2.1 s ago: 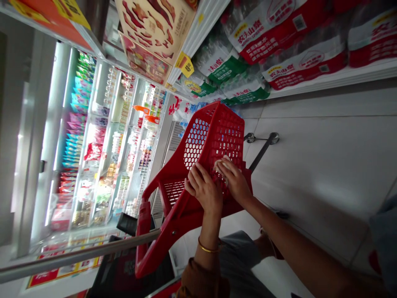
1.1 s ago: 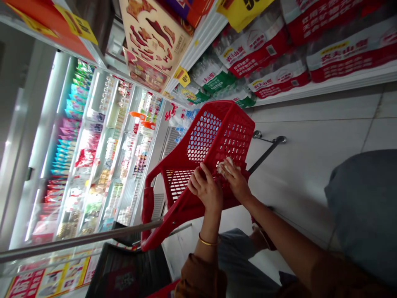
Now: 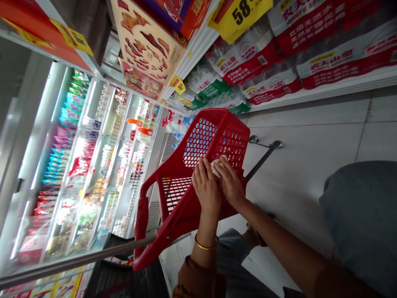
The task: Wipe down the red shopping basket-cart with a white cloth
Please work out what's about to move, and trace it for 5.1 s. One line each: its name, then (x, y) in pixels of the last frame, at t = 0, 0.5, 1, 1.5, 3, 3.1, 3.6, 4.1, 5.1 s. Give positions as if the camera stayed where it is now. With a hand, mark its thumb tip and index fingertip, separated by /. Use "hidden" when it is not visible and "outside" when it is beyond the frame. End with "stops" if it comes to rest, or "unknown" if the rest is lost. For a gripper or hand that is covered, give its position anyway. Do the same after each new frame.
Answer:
white cloth: (218, 166) (221, 165) (231, 173) (228, 164) (236, 167) (238, 168) (231, 158) stops
left hand: (212, 174)/(205, 159) (214, 175)/(206, 161) (217, 178)/(211, 161) (220, 181)/(221, 166) (216, 181)/(221, 169) stops
right hand: (218, 175)/(217, 163) (218, 175)/(214, 164) (231, 179)/(228, 168) (225, 174)/(223, 164) (238, 177)/(234, 164) (240, 178)/(236, 165) (233, 162)/(228, 155) (225, 166)/(225, 156) (226, 163)/(223, 155)

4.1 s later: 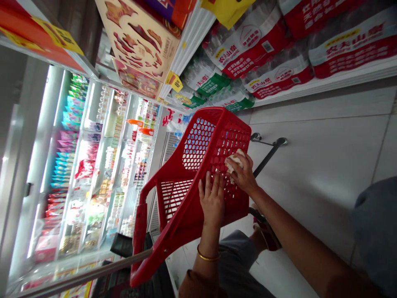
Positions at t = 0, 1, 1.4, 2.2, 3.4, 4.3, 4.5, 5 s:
white cloth: (234, 161) (233, 159) (221, 154) (227, 159) (238, 163) (229, 153) (232, 156) (242, 159)
left hand: (219, 188)/(222, 176) (220, 188)/(222, 175) (215, 184)/(214, 169) (209, 174)/(204, 158) (216, 164)/(208, 149) (218, 157)/(208, 148) (219, 158)/(208, 151) (218, 167)/(209, 159)
right hand: (227, 171)/(227, 159) (228, 167)/(224, 158) (219, 163)/(215, 151) (223, 169)/(217, 160) (233, 172)/(230, 161) (223, 163)/(218, 151) (228, 166)/(224, 153) (238, 167)/(238, 155)

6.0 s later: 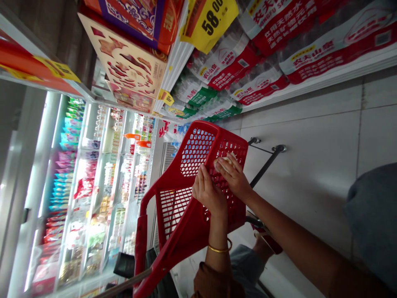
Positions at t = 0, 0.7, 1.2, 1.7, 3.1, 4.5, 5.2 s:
white cloth: (226, 162) (219, 158) (232, 160) (225, 157) (225, 157) (225, 150) (239, 154)
left hand: (209, 178)/(202, 164) (213, 172)/(210, 159) (214, 171)/(210, 158) (217, 167)/(211, 156) (217, 159)/(202, 153) stops
right hand: (223, 173)/(216, 165) (217, 171)/(211, 159) (229, 169)/(226, 158) (221, 170)/(216, 158) (226, 168)/(224, 157) (223, 161)/(221, 149) (238, 161)/(235, 149)

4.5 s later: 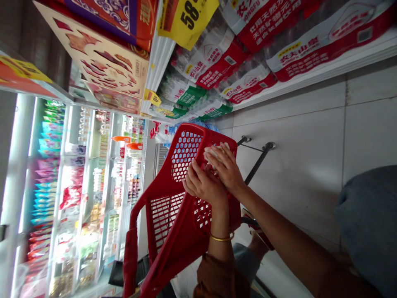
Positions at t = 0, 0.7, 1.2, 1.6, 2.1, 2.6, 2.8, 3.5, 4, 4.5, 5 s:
red plastic shopping cart: (184, 196) (184, 197) (183, 199) (183, 199) (181, 203) (181, 203) (181, 203) (178, 210) (177, 212) (178, 215) (178, 223)
white cloth: (214, 154) (229, 156) (217, 157) (218, 152) (224, 158) (208, 151) (215, 154) (228, 160) (214, 161) (233, 169) (237, 175)
left hand: (206, 166)/(192, 160) (205, 167)/(193, 160) (205, 166)/(193, 161) (206, 167)/(194, 161) (205, 168)/(194, 162) (206, 169)/(196, 163) (206, 170)/(196, 163) (205, 173)/(195, 166) (206, 182)/(197, 175) (206, 187)/(197, 180) (208, 194)/(198, 187)
right hand: (212, 166)/(209, 154) (229, 164)/(225, 152) (216, 165)/(213, 152) (214, 162)/(212, 149) (227, 159)/(221, 145) (206, 163)/(197, 150) (213, 161)/(207, 147) (229, 162)/(223, 149) (216, 164)/(207, 150) (236, 168)/(228, 154) (240, 172)/(233, 158)

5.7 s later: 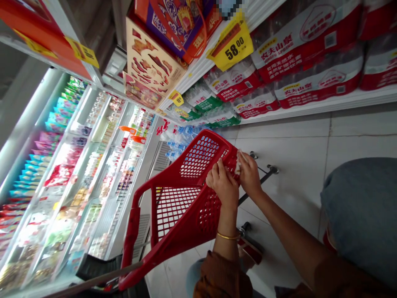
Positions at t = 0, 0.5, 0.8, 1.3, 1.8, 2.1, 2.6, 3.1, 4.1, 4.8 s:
red plastic shopping cart: (190, 195) (184, 200) (178, 205) (177, 212) (178, 216) (180, 214) (178, 203) (177, 196) stops
white cloth: (239, 164) (227, 166) (228, 165) (237, 161) (249, 163) (255, 169) (261, 185) (254, 205) (256, 182) (249, 205)
left hand: (225, 168)/(220, 158) (224, 173)/(221, 161) (226, 173)/(222, 164) (230, 176)/(227, 168) (238, 184)/(235, 175) (242, 186)/(240, 178) (239, 193)/(239, 189) (241, 204)/(241, 199) (245, 212)/(247, 209) (242, 215)/(244, 211)
right hand: (240, 163)/(237, 150) (225, 170)/(214, 162) (229, 169)/(219, 163) (238, 165)/(225, 162) (247, 167)/(236, 166) (253, 174)/(241, 172) (257, 183)/(243, 181) (252, 205)/(237, 200) (256, 182)/(240, 182) (251, 208)/(236, 203)

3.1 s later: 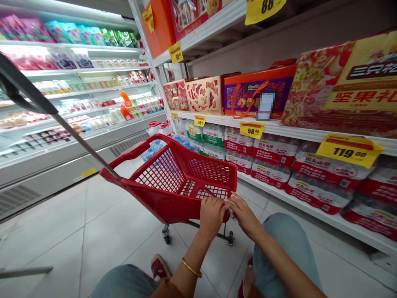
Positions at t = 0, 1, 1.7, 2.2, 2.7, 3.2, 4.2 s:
red plastic shopping cart: (180, 178) (179, 183) (178, 181) (175, 176) (172, 171) (172, 166) (171, 166)
white cloth: (232, 209) (236, 198) (227, 209) (221, 195) (210, 192) (202, 193) (214, 185)
left hand: (226, 204)/(226, 202) (226, 211)/(227, 210) (223, 211)/(223, 211) (212, 203)/(213, 204) (200, 196)/(199, 197) stops
right hand: (230, 209)/(222, 202) (235, 198)/(226, 194) (227, 212)/(219, 205) (221, 197)/(214, 193) (208, 193)/(203, 189) (200, 194)/(195, 190) (213, 184)/(206, 181)

